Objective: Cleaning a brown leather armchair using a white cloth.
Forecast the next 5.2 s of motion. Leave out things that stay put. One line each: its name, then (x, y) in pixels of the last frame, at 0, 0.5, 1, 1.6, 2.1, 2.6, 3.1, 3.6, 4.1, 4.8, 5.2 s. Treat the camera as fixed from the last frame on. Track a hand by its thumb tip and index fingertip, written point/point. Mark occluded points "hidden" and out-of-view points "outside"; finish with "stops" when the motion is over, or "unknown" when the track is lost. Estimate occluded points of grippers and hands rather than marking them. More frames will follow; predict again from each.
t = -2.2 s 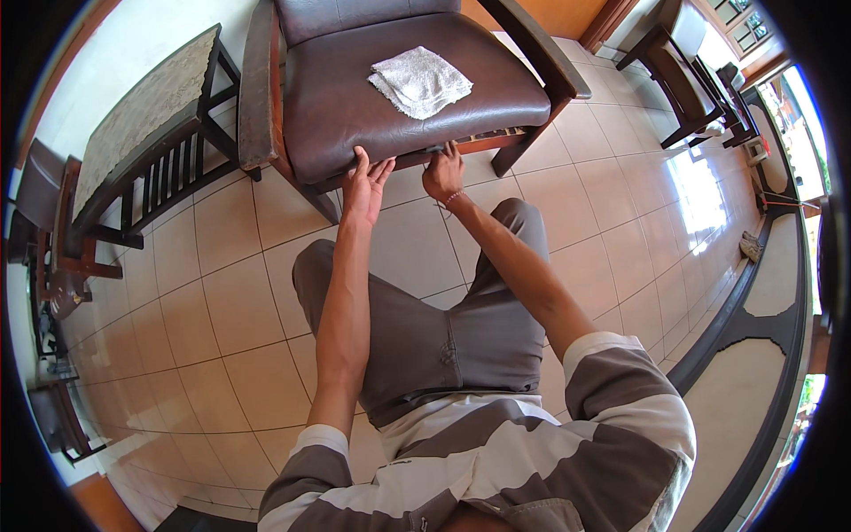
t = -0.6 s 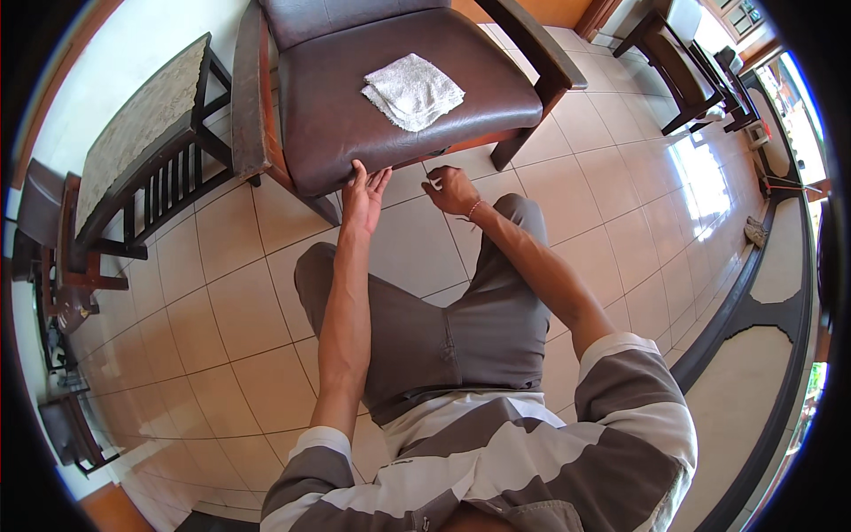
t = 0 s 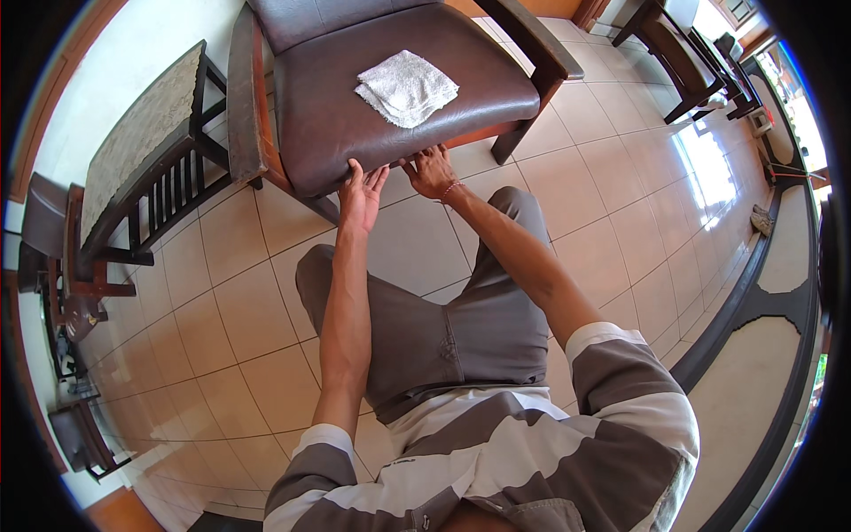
white cloth: (407, 88) (407, 88) (429, 82) (505, 135) (510, 134) (525, 129) (494, 163) (468, 148) (360, 191) (329, 209) (328, 209)
left hand: (351, 159)/(369, 155) (352, 167)/(372, 165) (355, 178)/(368, 196) (278, 119)/(252, 101) (278, 127)/(259, 113) (278, 128)/(261, 114) (280, 129)/(263, 116) (283, 129)/(268, 116) (288, 131)/(269, 119) (279, 126)/(270, 121) (276, 125)/(269, 120)
right hand: (406, 163)/(408, 154) (413, 184)/(428, 191) (424, 110)/(417, 89) (465, 149)/(486, 127) (502, 143)/(502, 132) (503, 139)/(514, 130) (503, 165)/(504, 171) (439, 162)/(447, 141) (344, 214)/(342, 198) (335, 212)/(329, 208) (332, 218)/(329, 212)

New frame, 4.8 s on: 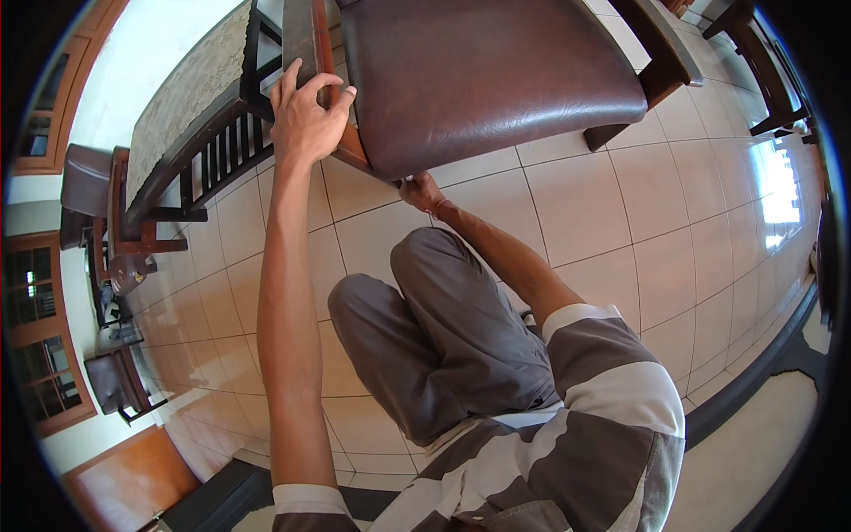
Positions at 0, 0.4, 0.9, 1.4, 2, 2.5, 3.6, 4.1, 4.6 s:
white cloth: (403, 182) (400, 182) (396, 182) (535, 158) (583, 139) (642, 158) (426, 212) (407, 189) (437, 170)
left hand: (348, 92)/(337, 84) (343, 90)/(334, 83) (340, 91)/(332, 83) (336, 93)/(327, 87) (331, 95)/(325, 88) (337, 94)/(327, 87) (353, 87)/(340, 84) (358, 84)/(346, 75) (365, 85)/(348, 76)
right hand: (408, 181)/(401, 176) (404, 187)/(401, 179) (408, 183)/(402, 181) (537, 175)/(521, 163) (583, 161)/(580, 154) (644, 160)/(642, 158) (448, 231)/(437, 214) (420, 197)/(402, 190) (427, 179)/(426, 169)

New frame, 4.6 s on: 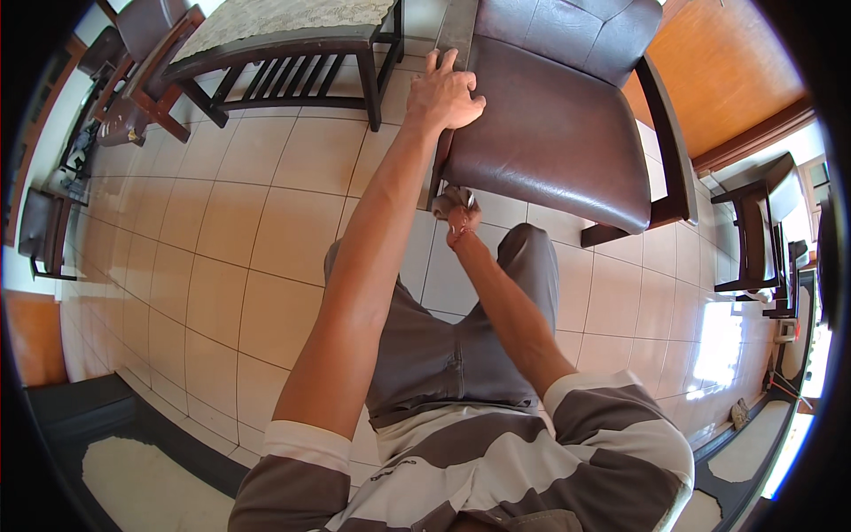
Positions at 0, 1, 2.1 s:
white cloth: (453, 202) (505, 208) (567, 46)
left hand: (480, 102)/(469, 88) (463, 96)/(457, 85) (463, 103)/(421, 59)
right hand: (442, 205)/(444, 197) (516, 193)/(512, 187) (587, 56)/(585, 42)

